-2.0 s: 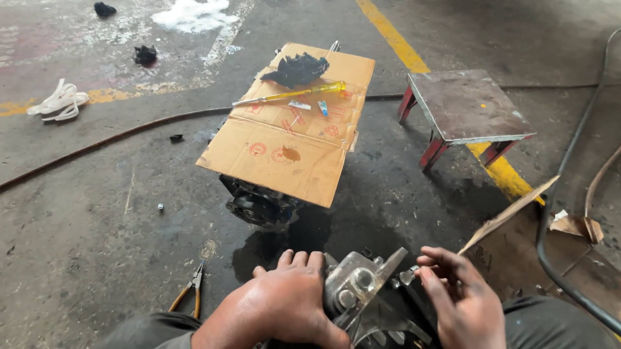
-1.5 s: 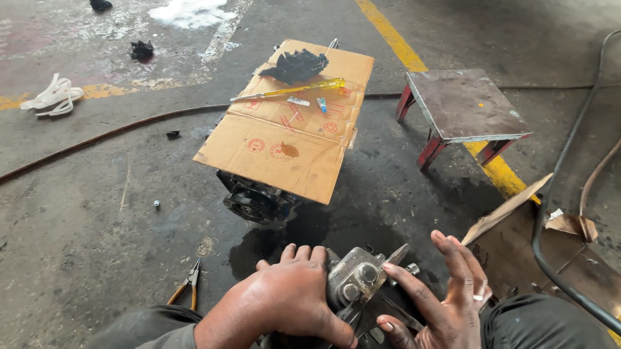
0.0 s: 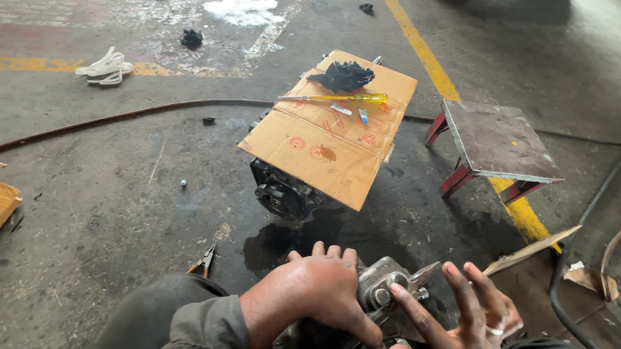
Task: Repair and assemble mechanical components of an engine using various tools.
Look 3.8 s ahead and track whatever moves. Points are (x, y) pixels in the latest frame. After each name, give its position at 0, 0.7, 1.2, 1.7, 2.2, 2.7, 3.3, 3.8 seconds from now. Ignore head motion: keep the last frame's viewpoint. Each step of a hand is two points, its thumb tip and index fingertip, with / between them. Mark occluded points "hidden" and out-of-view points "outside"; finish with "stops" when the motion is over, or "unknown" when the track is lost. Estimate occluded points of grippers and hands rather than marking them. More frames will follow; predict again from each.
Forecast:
right hand: (399, 312)/(402, 283) (399, 341)/(406, 274) (411, 339)/(419, 272) outside/(405, 282) (417, 344)/(411, 282) (408, 328)/(414, 287) (407, 325)/(415, 291) (444, 319)/(482, 291)

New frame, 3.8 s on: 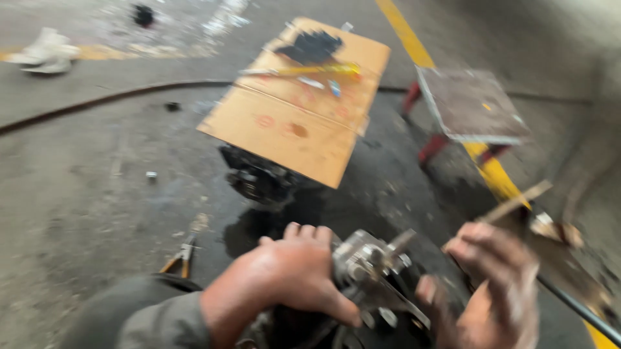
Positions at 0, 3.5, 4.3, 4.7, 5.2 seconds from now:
metal gearbox cover with shift forks: (367, 283) hidden (396, 325) (403, 327) (401, 330)
left hand: (354, 334)/(315, 251) (353, 306)/(327, 238) outside/(356, 283) outside/(353, 281) outside/(349, 285)
right hand: (421, 287)/(455, 256) (406, 223)/(407, 214) (541, 311)/(543, 300) (445, 285)/(447, 278) (439, 285)/(438, 278)

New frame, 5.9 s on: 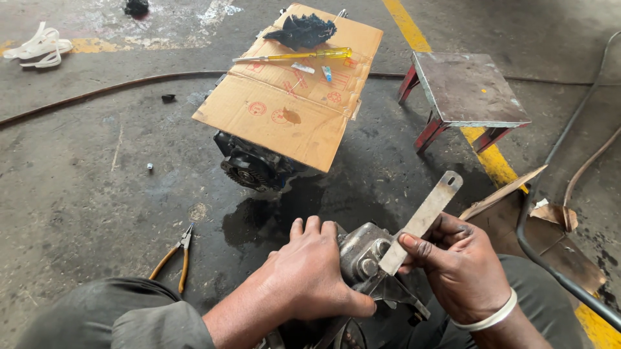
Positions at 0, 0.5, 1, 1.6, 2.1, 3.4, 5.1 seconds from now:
metal gearbox cover with shift forks: (372, 279) (369, 275) (370, 272) (365, 268) (365, 268) (363, 270) (358, 264)
flat steel scraper blade: (421, 222) (452, 245) (466, 218) (434, 213) (428, 220) (432, 223) (448, 277)
left hand: (366, 313)/(322, 242) (359, 306)/(319, 238) (363, 303)/(321, 235) (359, 296)/(319, 234) (359, 295)/(318, 236) (360, 296)/(319, 241) (342, 294)/(330, 218)
right hand: (410, 238)/(406, 232) (418, 276)/(418, 257) (457, 231)/(434, 208) (465, 168)/(438, 193) (460, 167)/(441, 201) (448, 180)/(440, 221) (483, 189)/(483, 208)

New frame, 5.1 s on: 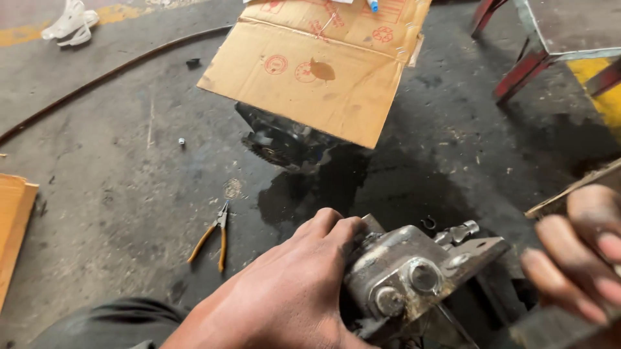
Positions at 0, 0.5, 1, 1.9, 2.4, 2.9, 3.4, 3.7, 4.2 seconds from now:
metal gearbox cover with shift forks: (406, 302) (408, 281) (417, 290) (366, 256) (336, 291) (287, 290) (281, 284) stops
flat steel scraper blade: (558, 328) hidden hidden (585, 287) (464, 240) (303, 233) (262, 242) (274, 246) (297, 241)
left hand: outside/(362, 225) (350, 300)/(346, 207) (346, 307)/(348, 228) (372, 280)/(323, 244) (353, 320)/(261, 249) (274, 306)/(250, 242) (235, 237)/(258, 243) (243, 237)/(252, 239) (240, 237)/(252, 239)

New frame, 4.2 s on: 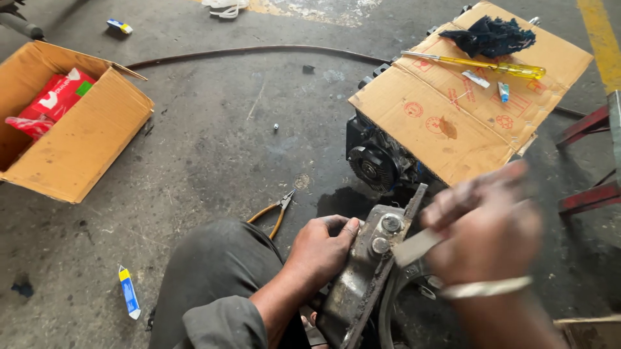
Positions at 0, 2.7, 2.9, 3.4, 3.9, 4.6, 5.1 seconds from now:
flat steel scraper blade: (423, 243) hidden hidden (530, 312) (470, 242) (427, 242) (413, 243)
left hand: (356, 220)/(354, 227) (351, 223)/(359, 231) (347, 225)/(354, 230) (346, 222)/(346, 221) (351, 222)/(342, 229) (345, 219)/(335, 226) (345, 219)/(336, 225)
right hand: (506, 169)/(482, 190) (532, 314)/(515, 304) (465, 322)/(452, 310) (447, 304)/(453, 291) (574, 173)/(530, 225) (542, 155)/(498, 198) (511, 166)/(482, 205)

